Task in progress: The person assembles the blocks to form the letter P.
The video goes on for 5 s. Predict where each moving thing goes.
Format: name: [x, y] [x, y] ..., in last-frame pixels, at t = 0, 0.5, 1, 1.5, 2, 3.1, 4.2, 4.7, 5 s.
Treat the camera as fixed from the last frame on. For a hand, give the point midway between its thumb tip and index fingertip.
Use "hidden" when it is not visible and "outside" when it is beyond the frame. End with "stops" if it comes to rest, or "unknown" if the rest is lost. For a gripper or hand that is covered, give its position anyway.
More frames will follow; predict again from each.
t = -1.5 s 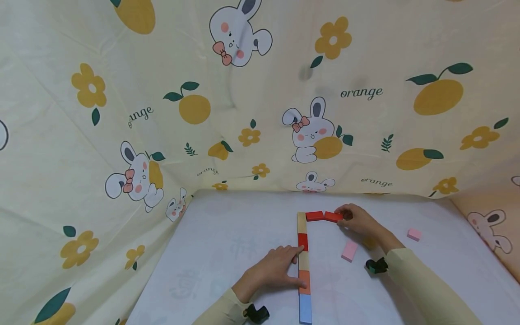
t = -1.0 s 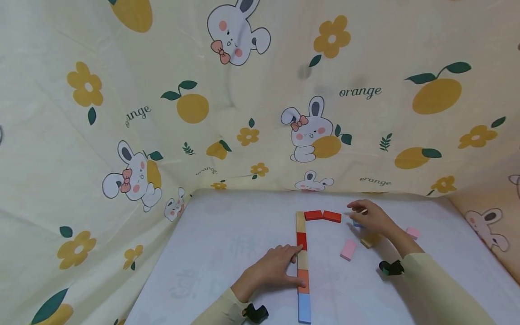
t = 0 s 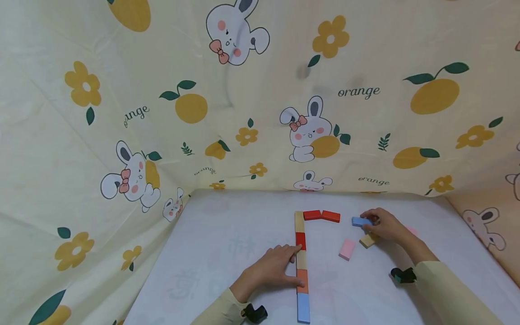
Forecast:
blue block: [362, 221] [359, 221] [358, 224] [356, 226] [351, 228] [347, 228] stops
right hand: [366, 223] [361, 221] [359, 224] [357, 226] [351, 228] [348, 229] [370, 217] [400, 221] [409, 224]

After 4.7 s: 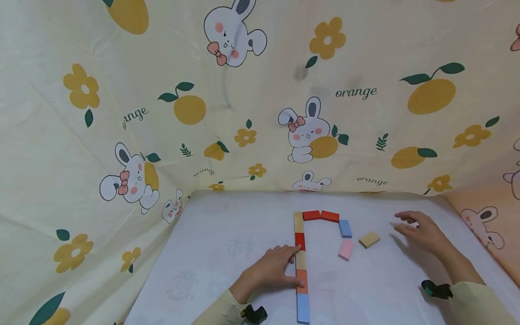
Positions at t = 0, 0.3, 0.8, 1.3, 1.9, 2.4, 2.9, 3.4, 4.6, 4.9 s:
short pink block: hidden hidden [410, 232] [410, 231] [394, 226] [374, 226] [355, 229] [338, 235] [312, 245] [311, 246]
right hand: [398, 221] [408, 224] [413, 231] [412, 232] [398, 226] [375, 227] [357, 230] [342, 237] [314, 249] [314, 249]

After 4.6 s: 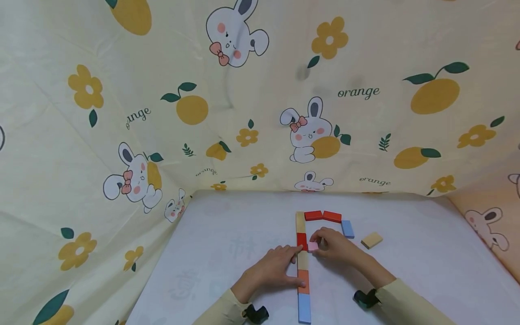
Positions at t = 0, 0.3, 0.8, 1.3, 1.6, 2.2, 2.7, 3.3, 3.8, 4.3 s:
long pink block: [348, 251] [348, 251] [348, 251] [348, 251] [348, 251] [347, 252] [343, 251] [332, 248] [327, 248] [326, 247]
right hand: [316, 249] [316, 249] [319, 246] [338, 245] [347, 249] [349, 253] [346, 253] [335, 251] [330, 250] [329, 250]

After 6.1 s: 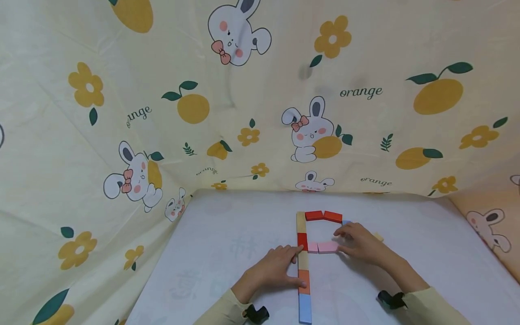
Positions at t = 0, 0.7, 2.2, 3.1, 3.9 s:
tan wooden block: [377, 237] [377, 237] [365, 243] [350, 245] [349, 245]
right hand: [340, 243] [371, 238] [371, 246] [357, 248] [356, 248]

